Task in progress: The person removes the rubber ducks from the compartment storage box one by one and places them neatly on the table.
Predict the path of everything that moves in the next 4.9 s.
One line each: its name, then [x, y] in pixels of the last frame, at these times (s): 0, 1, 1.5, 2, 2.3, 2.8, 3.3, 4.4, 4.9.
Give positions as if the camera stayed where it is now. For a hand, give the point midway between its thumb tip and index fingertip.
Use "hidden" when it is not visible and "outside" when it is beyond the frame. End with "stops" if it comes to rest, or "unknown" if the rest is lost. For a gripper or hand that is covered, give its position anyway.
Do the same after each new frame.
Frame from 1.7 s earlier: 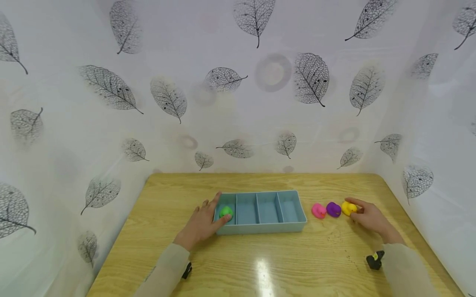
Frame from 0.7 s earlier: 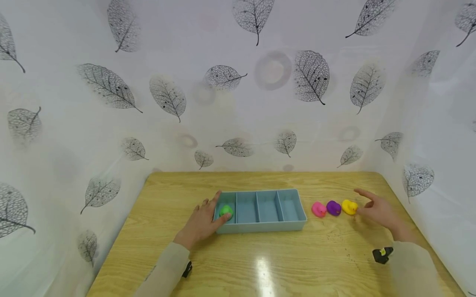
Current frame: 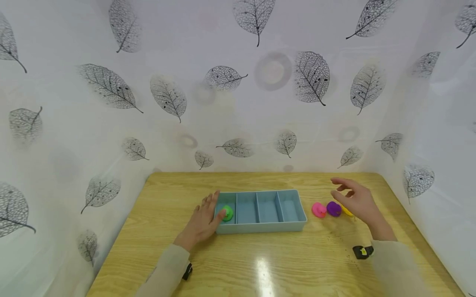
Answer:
right hand: [332, 186] [264, 192] [245, 199] [234, 202] [229, 205] [225, 208] [223, 211] stops

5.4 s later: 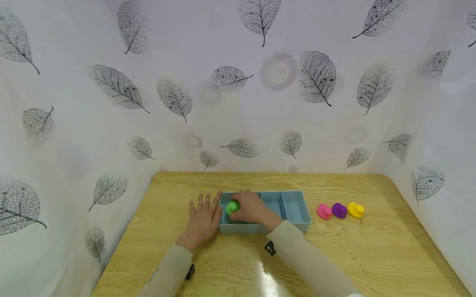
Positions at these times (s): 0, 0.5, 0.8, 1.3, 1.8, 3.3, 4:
green rubber duck: [232, 208] [233, 204] [239, 203] [259, 198] [279, 197] [336, 194] [358, 197]
right hand: [230, 211] [231, 206] [237, 203] [257, 198] [277, 197] [335, 193] [357, 196]

